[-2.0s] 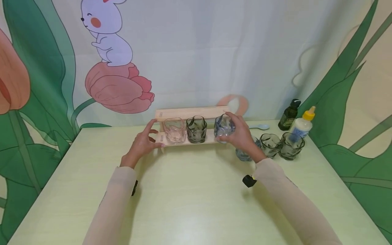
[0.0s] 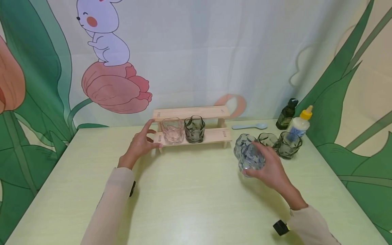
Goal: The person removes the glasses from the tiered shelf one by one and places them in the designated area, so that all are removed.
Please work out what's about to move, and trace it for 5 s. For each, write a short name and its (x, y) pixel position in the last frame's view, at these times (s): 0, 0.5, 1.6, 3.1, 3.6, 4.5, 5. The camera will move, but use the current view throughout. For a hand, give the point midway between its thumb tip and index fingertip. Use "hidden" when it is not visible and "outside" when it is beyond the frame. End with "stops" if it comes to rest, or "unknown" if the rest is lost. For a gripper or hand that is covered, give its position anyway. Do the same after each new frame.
blue glass tumbler: (252, 159) (252, 164) (251, 166) stops
right hand: (244, 154) (245, 158) (244, 159) (213, 130) (200, 125) (190, 126) (190, 125)

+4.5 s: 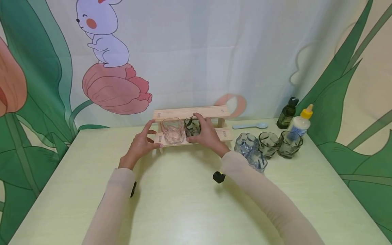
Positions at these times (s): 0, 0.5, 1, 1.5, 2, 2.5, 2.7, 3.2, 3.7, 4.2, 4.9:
smoky gray glass tumbler: (194, 129) (194, 129) (195, 130) (203, 129) (218, 129) (232, 132) (237, 134) (254, 139) (270, 142) (279, 148) (279, 157)
right hand: (190, 126) (190, 126) (191, 126) (199, 125) (213, 125) (225, 128) (230, 130) (246, 135) (261, 138) (269, 142) (269, 152)

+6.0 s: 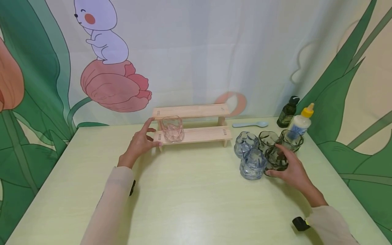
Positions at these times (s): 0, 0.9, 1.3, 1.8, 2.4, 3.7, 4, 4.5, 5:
right hand: (265, 155) (256, 137) (232, 131) (204, 128) (184, 129) (172, 127) (172, 127) (173, 127) (180, 125)

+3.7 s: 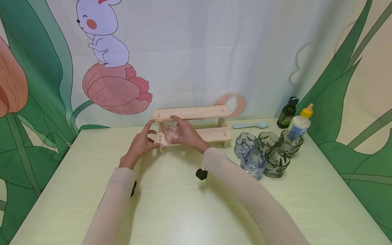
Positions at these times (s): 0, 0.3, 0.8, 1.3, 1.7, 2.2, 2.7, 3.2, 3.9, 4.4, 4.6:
pale pink glass tumbler: (172, 131) (172, 130) (173, 131) (179, 128) (196, 127) (219, 130) (239, 135) (264, 138) (291, 143) (307, 151) (307, 153)
right hand: (172, 128) (172, 129) (174, 129) (180, 127) (195, 125) (215, 128) (232, 131) (256, 134) (281, 138) (295, 146) (296, 147)

